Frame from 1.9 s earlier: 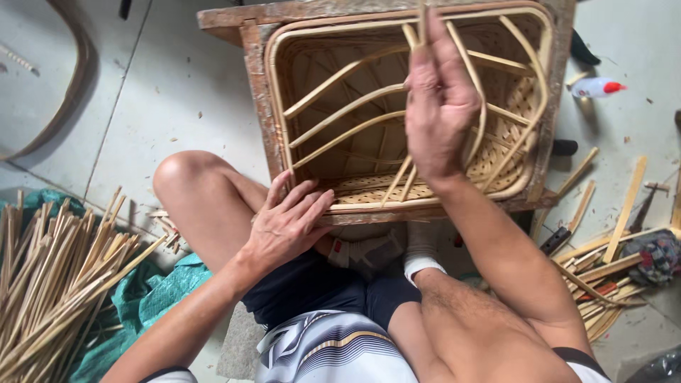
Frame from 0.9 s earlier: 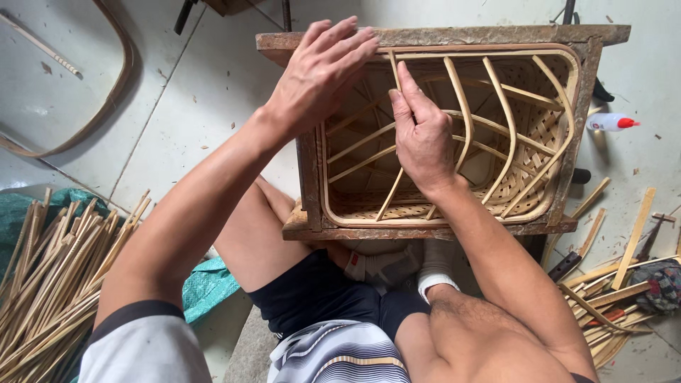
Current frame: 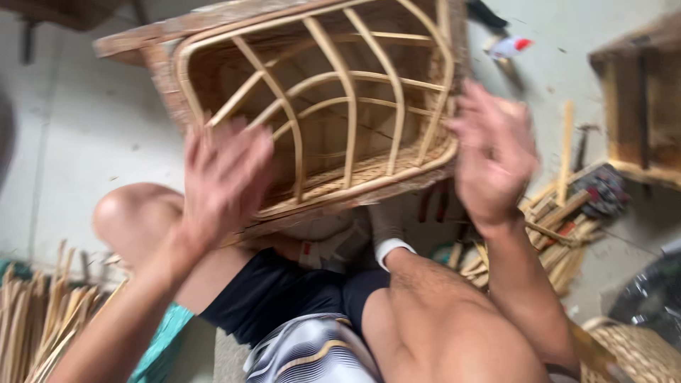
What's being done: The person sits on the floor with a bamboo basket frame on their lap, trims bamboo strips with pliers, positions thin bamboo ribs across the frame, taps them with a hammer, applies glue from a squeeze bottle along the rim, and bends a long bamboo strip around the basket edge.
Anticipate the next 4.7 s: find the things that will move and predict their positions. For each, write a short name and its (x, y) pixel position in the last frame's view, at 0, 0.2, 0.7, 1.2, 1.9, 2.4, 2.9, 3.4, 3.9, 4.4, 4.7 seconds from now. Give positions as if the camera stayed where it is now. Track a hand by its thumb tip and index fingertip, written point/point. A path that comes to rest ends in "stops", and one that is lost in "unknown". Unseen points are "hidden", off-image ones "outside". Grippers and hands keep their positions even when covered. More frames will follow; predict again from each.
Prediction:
wooden mold holding a woven bamboo basket: (317, 101) (308, 105) (312, 97) (323, 94) (326, 90) (327, 88) (336, 80) (325, 90) (316, 101) (317, 99) (339, 84)
ball-peen hammer with dark handle: (476, 101) (476, 101) (486, 149) (500, 230) (451, 228) (436, 234) (349, 215) (468, 207) (513, 212) (490, 218) (416, 218)
left hand: (273, 164)/(272, 132) (296, 232)/(307, 205) (291, 226)/(316, 195) (297, 227)/(322, 192) (295, 218)/(284, 184) (284, 217)/(269, 189) (281, 214)/(270, 189) (282, 224)/(270, 193) (237, 204)/(210, 160) (240, 204)/(214, 159) (236, 184)/(216, 156)
right hand: (469, 120)/(471, 97) (513, 192)/(519, 177) (479, 137)/(489, 120) (482, 215)/(479, 207) (437, 217)/(436, 195) (432, 219)/(429, 194) (369, 213)/(348, 181) (464, 201)/(464, 178) (505, 193)/(497, 195) (469, 203)/(471, 190) (421, 209)/(411, 183)

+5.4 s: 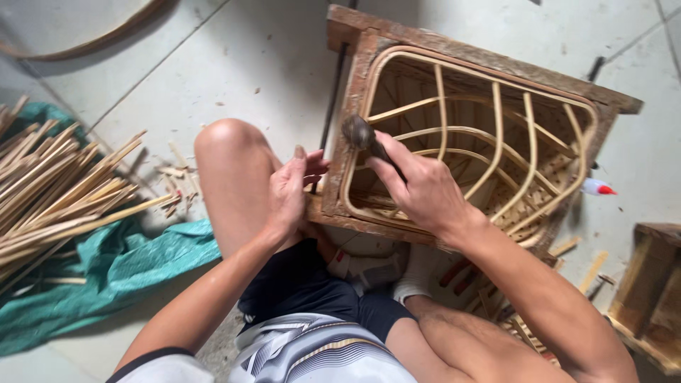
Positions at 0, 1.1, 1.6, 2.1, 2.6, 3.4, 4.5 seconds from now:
wooden mold holding a woven bamboo basket: (468, 144) (437, 167) (437, 164) (441, 165) (443, 164) (466, 154) (472, 157)
ball-peen hammer with dark handle: (404, 176) (565, 166) (571, 164) (621, 188) (581, 173) (529, 140) (408, 150)
left hand: (297, 154)/(320, 155) (465, 12)/(409, 53) outside/(422, 29) (463, 20)/(407, 58) (450, 19)/(404, 50) outside (334, 158)/(311, 116)
right hand: (371, 162)/(370, 125) (562, 126)/(563, 99) (567, 124)/(573, 92) (628, 135)/(624, 109) (566, 133)/(571, 103) (507, 89)/(511, 57) (376, 130)/(379, 86)

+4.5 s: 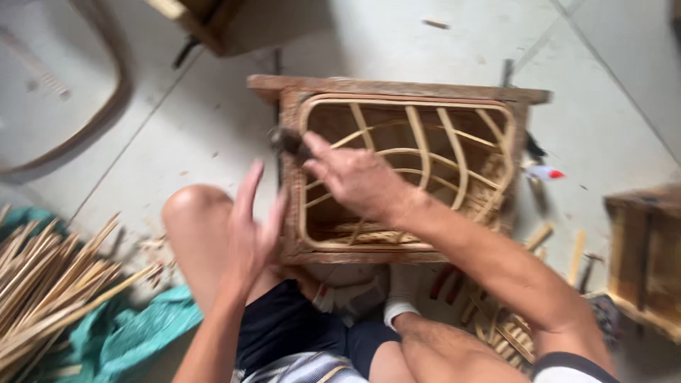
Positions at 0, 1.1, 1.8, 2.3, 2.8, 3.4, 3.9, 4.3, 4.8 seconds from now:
wooden mold holding a woven bamboo basket: (402, 170) (390, 115) (412, 134) (411, 147) (408, 152) (411, 130) (401, 121) (403, 116) (404, 131)
ball-peen hammer with dark handle: (346, 176) (536, 169) (503, 273) (495, 288) (476, 293) (407, 279) (378, 193) (382, 143) (523, 249)
left hand: (284, 196)/(257, 164) (334, 167)/(300, 137) (325, 153)/(318, 119) (328, 209)/(316, 175) (330, 209)/(316, 175) (311, 222)/(313, 200) (329, 230)/(305, 198) (344, 211)/(304, 176) (359, 252)/(360, 222)
right hand: (311, 165)/(307, 127) (533, 124)/(534, 128) (494, 259)/(489, 251) (485, 272)/(483, 258) (463, 285)/(463, 264) (386, 282)/(378, 249) (350, 185)/(340, 160) (343, 129)/(334, 101) (512, 213)/(512, 187)

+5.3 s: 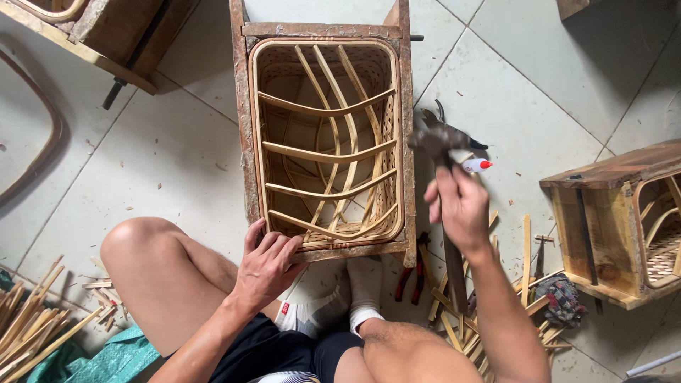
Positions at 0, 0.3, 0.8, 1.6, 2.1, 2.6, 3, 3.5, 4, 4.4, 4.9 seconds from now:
wooden mold holding a woven bamboo basket: (326, 141) (327, 143) (329, 140) (333, 149) (329, 145) (336, 138) (336, 139) (336, 135) (340, 137) (320, 145) (325, 139)
ball-peen hammer with dark handle: (450, 211) (401, 94) (469, 219) (388, 287) (448, 288) (449, 270) (445, 260) (426, 251) (333, 193) (480, 279) (441, 242)
left hand: (303, 262)/(300, 235) (303, 264)/(300, 236) (302, 267)/(304, 243) (303, 263)/(296, 234) (270, 240)/(247, 208) (255, 221)/(248, 202) (306, 261)/(296, 231) (283, 234)/(256, 198) (279, 216)/(254, 189) (257, 214)/(241, 198) (252, 209)/(242, 197)
right hand: (441, 169)/(426, 177) (378, 42)/(372, 60) (470, 188)/(456, 188) (378, 287)/(374, 255) (429, 280)/(426, 270) (440, 259)/(438, 245) (439, 249)/(446, 235) (428, 233)/(424, 212) (330, 189)/(323, 156) (468, 251)/(474, 234) (431, 229)/(441, 218)

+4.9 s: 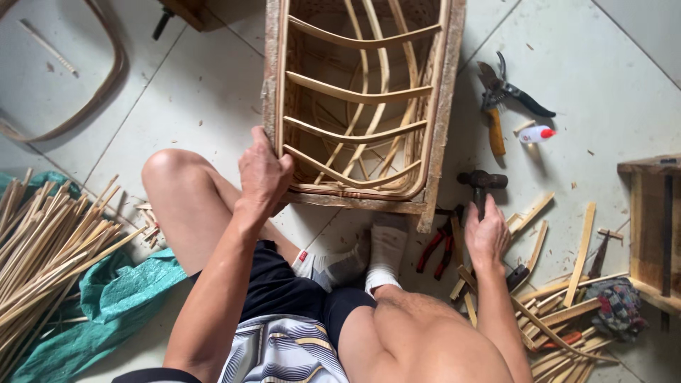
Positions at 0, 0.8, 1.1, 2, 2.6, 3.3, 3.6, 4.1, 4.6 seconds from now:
wooden mold holding a woven bamboo basket: (362, 87) (356, 83) (347, 87) (368, 86) (364, 89) (365, 89) (365, 86) (368, 89) (370, 92)
glue squeeze bottle with red cap: (536, 134) (536, 134) (536, 134) (539, 41) outside outside outside outside outside
left hand: (278, 155)/(269, 141) (274, 96)/(266, 79) (276, 100)/(260, 84) (304, 12)/outside outside outside outside stops
right hand: (472, 208)/(487, 197) (464, 211)/(482, 196) (507, 174)/(531, 168) (515, 67)/(538, 43) outside outside outside outside outside

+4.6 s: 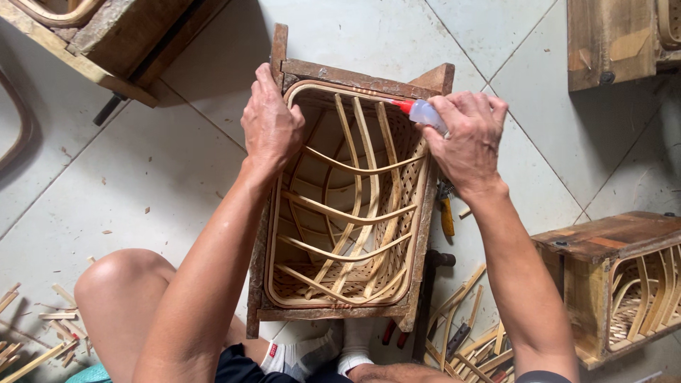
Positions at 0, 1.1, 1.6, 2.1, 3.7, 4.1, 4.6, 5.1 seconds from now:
wooden mold holding a woven bamboo basket: (349, 195) (346, 198) (343, 198) (339, 198) (337, 188) stops
glue squeeze bottle with red cap: (424, 113) (452, 120) (445, 180) (435, 178) (422, 265) (417, 281) (411, 316) (409, 317)
left hand: (288, 107)/(261, 64) (284, 107)/(266, 69) (277, 107)/(265, 72) (278, 105)/(264, 74) (276, 99)/(257, 71) (278, 97)/(271, 94) (271, 90)/(274, 102) (282, 99)/(269, 112)
right hand: (423, 126)/(432, 105) (451, 132)/(460, 112) (445, 181)/(439, 188) (443, 176)/(427, 185) (430, 266)/(415, 267) (424, 282)/(410, 284) (419, 317)/(405, 313) (415, 319)/(403, 320)

